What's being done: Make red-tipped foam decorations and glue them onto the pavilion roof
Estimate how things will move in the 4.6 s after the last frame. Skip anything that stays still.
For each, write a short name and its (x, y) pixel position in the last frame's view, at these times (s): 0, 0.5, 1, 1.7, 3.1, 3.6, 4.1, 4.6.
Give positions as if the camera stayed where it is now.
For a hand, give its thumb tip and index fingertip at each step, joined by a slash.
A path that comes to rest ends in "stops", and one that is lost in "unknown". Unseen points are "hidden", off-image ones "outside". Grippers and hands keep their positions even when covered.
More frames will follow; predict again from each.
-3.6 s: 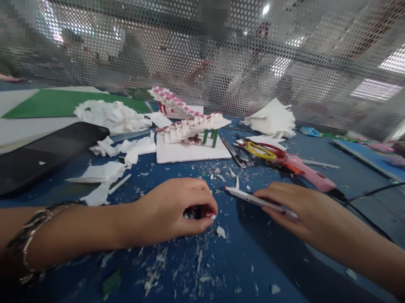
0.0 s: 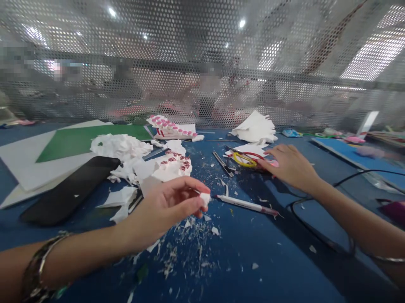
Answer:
small red-tipped white foam piece: (204, 199) (214, 227) (212, 227) (213, 232) (204, 218) (204, 216) (210, 230) (211, 232)
red and yellow handled scissors: (245, 158) (245, 158) (245, 157) (250, 128) (244, 156) (245, 154) (221, 131) (223, 145)
left hand: (205, 206)/(209, 198) (217, 233)/(215, 225) (215, 230)/(213, 227) (215, 234)/(216, 227) (198, 216)/(219, 189) (198, 218)/(215, 187) (208, 231)/(211, 230) (210, 233)/(213, 235)
right hand: (258, 161)/(263, 159) (266, 162)/(270, 160) (234, 152)/(234, 147) (244, 125)/(238, 126) (246, 143)/(235, 152) (247, 141)/(234, 151) (216, 129)/(217, 127) (230, 131)/(229, 126)

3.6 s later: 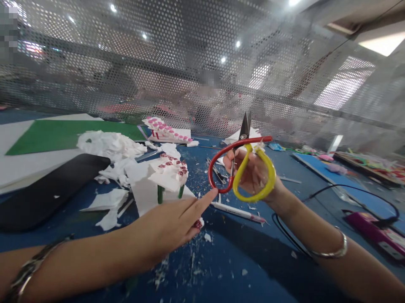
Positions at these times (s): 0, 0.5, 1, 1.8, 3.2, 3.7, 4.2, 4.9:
small red-tipped white foam piece: (200, 222) (206, 236) (207, 237) (209, 230) (223, 192) stops
red and yellow handled scissors: (242, 164) (219, 140) (216, 153) stops
pink hot glue gun: (263, 178) (263, 178) (263, 178) (273, 169) (269, 171) (269, 170) (269, 170) (274, 168)
left hand: (193, 224)/(212, 194) (204, 237)/(207, 236) (206, 239)/(208, 241) (212, 232)/(210, 228) (232, 193)/(226, 189) (228, 194)/(224, 190) (227, 199)/(223, 191) (227, 194)/(220, 198)
right hand: (248, 153)/(233, 160) (214, 138)/(215, 135) (225, 140)/(225, 135) (274, 177)/(276, 179) (276, 192)/(275, 174) (278, 190)/(274, 173) (280, 190)/(275, 168) (283, 188)/(282, 171)

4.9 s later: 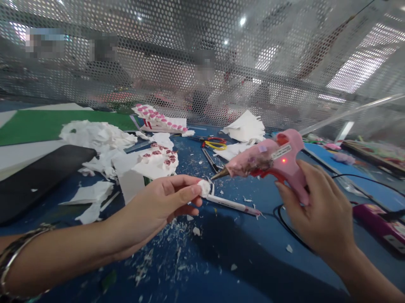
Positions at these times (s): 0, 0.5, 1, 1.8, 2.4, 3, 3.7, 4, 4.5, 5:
white foam pavilion model with green pillars: (154, 167) (154, 167) (154, 167) (154, 167) (154, 167) (154, 167) (151, 179) (147, 181) (145, 178) (148, 180)
small red-tipped white foam piece: (204, 189) (207, 208) (201, 210) (204, 230) (201, 235) (208, 207) (194, 176) (179, 174) (173, 170) (173, 173)
pink hot glue gun: (271, 157) (297, 151) (298, 160) (299, 174) stops
left hand: (210, 188)/(204, 191) (202, 209)/(207, 208) (196, 211)/(202, 202) (200, 232)/(210, 199) (193, 235)/(214, 198) (176, 195)/(195, 169) (150, 171)/(169, 156) (142, 168)/(165, 155) (128, 173)/(156, 157) (138, 177)/(160, 158)
right hand: (279, 180)/(280, 161) (297, 164)/(303, 165) unknown

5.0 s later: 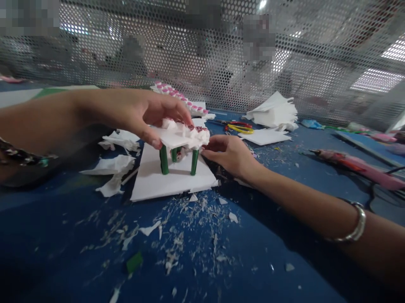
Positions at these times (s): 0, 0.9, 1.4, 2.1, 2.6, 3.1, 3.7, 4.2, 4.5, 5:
white foam pavilion model with green pillars: (177, 151) (186, 155) (185, 158) (184, 155) (173, 150) (164, 144) (163, 147) (161, 147) stops
left hand: (167, 143)/(189, 127) (178, 145)/(198, 132) (183, 150)/(198, 133) (183, 151)/(198, 134) (161, 141)/(188, 131) (149, 133)/(177, 123) (146, 135)/(175, 127) (145, 140)/(175, 129) (147, 138)/(176, 130) (146, 143)/(176, 133)
right hand: (201, 152)/(201, 151) (200, 151)/(203, 152) (202, 151)/(202, 153) (246, 119)/(235, 117) (234, 161)/(227, 153) (227, 161)/(229, 161) (227, 171)/(218, 166) (233, 185)/(230, 174) (225, 191)/(216, 182) unknown

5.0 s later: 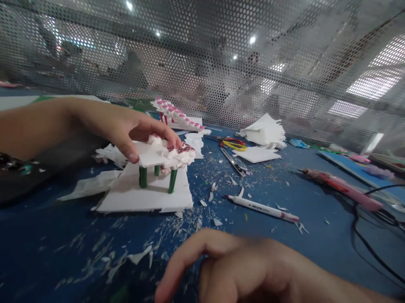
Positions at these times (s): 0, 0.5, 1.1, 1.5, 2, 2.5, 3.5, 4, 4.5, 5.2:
white foam pavilion model with green pillars: (156, 168) (156, 166) (157, 166) (158, 168) (158, 170) (159, 169) (159, 167) (161, 165) (164, 168) (174, 161)
left hand: (144, 163)/(174, 150) (143, 161)/(171, 150) (144, 159)/(173, 147) (145, 159)/(174, 152) (146, 162)/(175, 153) (145, 164)/(176, 154) (144, 159)/(173, 149) (152, 157)/(174, 146) (153, 160)/(173, 153) (160, 149)/(181, 142)

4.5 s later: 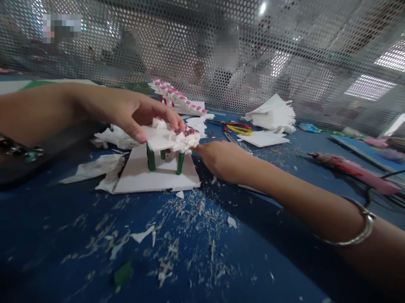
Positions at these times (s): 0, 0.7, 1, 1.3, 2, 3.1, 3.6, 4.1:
white foam pavilion model with green pillars: (164, 151) (174, 143) (174, 143) (174, 144) (171, 149) (170, 141) (168, 141) (165, 141)
left hand: (151, 140)/(174, 134) (159, 129)/(182, 123) (159, 129)/(182, 123) (166, 136)/(185, 125) (165, 145)/(188, 133) (164, 145)/(189, 132) (161, 149)/(191, 130) (212, 121)/(206, 116)
right hand: (203, 156)/(191, 154) (229, 136)/(210, 135) (240, 133)/(221, 134) (242, 129)/(224, 125) (245, 138)/(234, 116) unknown

